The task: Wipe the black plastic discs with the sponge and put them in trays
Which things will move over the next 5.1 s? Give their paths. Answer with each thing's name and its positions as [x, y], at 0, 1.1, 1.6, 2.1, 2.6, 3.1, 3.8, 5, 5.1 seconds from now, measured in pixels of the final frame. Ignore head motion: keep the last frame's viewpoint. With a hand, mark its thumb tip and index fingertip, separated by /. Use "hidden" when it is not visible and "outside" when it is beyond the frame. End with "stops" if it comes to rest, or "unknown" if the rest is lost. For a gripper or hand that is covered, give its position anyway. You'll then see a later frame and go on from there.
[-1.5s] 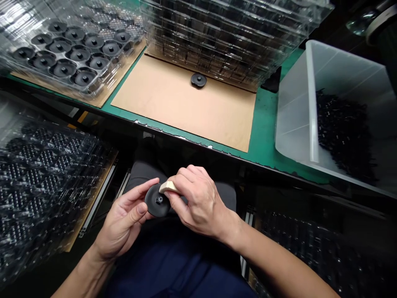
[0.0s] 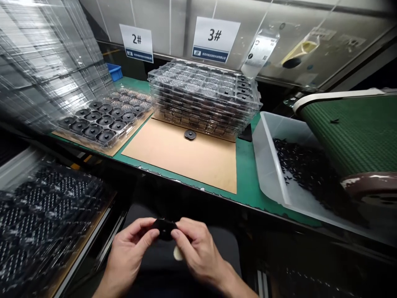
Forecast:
black plastic disc: [164, 228] hidden [233, 71] [228, 85] [228, 85] hidden hidden hidden hidden
black plastic disc: [190, 135] [190, 135] [190, 135] [190, 135] [189, 137] [170, 215] [159, 230] [158, 235] [158, 237]
cream sponge: [179, 252] [221, 172] [220, 172] [220, 173] [217, 174] [205, 192] [178, 235] [175, 224] [177, 240]
right hand: [174, 231]/[177, 248] [223, 173]/[219, 161] unknown

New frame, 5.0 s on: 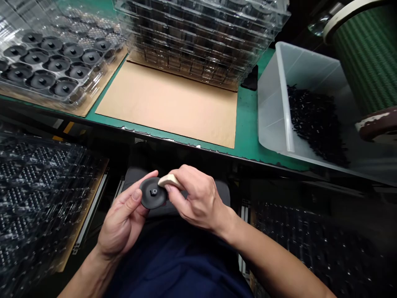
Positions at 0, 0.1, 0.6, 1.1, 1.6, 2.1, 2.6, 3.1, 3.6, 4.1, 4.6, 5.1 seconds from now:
black plastic disc: [153, 193] [153, 194] [153, 193] [158, 200] [156, 185] [156, 192] [158, 213] [161, 211] [160, 191] [158, 188] [162, 216] [155, 183]
cream sponge: [169, 181] [173, 195] [173, 195] [173, 186] [168, 193] [172, 185] [161, 202] [166, 199] [174, 186] [175, 187] [160, 206] [165, 190]
left hand: [143, 187]/[153, 175] [143, 185]/[153, 175] [144, 186]/[155, 176] [150, 188]/[162, 180] [150, 190]/[148, 171] [146, 188]/[151, 173] [155, 191]/[165, 200] [158, 192]/[167, 205] [153, 188]/[157, 175] [154, 189]/[156, 175] [159, 196]/[167, 203] [160, 199]/[148, 174]
right hand: [171, 187]/[170, 191] [172, 190]/[175, 198] [174, 193]/[179, 200] [173, 193]/[173, 198] [168, 195]/[170, 201] [171, 191]/[171, 196] [167, 199]/[161, 195] [168, 200]/[164, 198] [172, 189]/[176, 197] [170, 190]/[172, 196] [164, 203]/[157, 202] [164, 192]/[168, 200]

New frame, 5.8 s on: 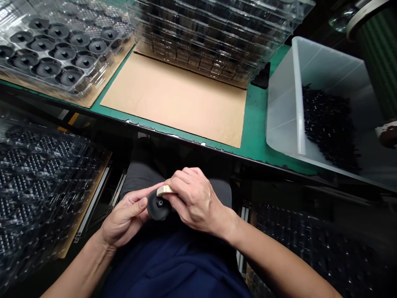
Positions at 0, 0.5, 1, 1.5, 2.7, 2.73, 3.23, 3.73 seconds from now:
black plastic disc: [159, 204] [162, 190] [176, 192] [194, 196] [197, 188] [197, 187] [194, 190] [211, 192]
cream sponge: [166, 190] [191, 203] [193, 208] [211, 212] [213, 193] [215, 193] [218, 204] [227, 201]
left hand: [152, 197]/[164, 185] [163, 179]/[167, 172] [189, 195]/[176, 177] [211, 195]/[191, 183] [204, 201]/[192, 175] [205, 201]/[192, 174] [197, 199]/[190, 172] [192, 199]/[213, 198]
right hand: [165, 192]/[166, 194] [182, 182]/[184, 194] [191, 185]/[190, 202] [207, 190]/[200, 201] [216, 175]/[204, 180] [219, 176]/[208, 177] [214, 181]/[204, 186] [223, 195]/[222, 187]

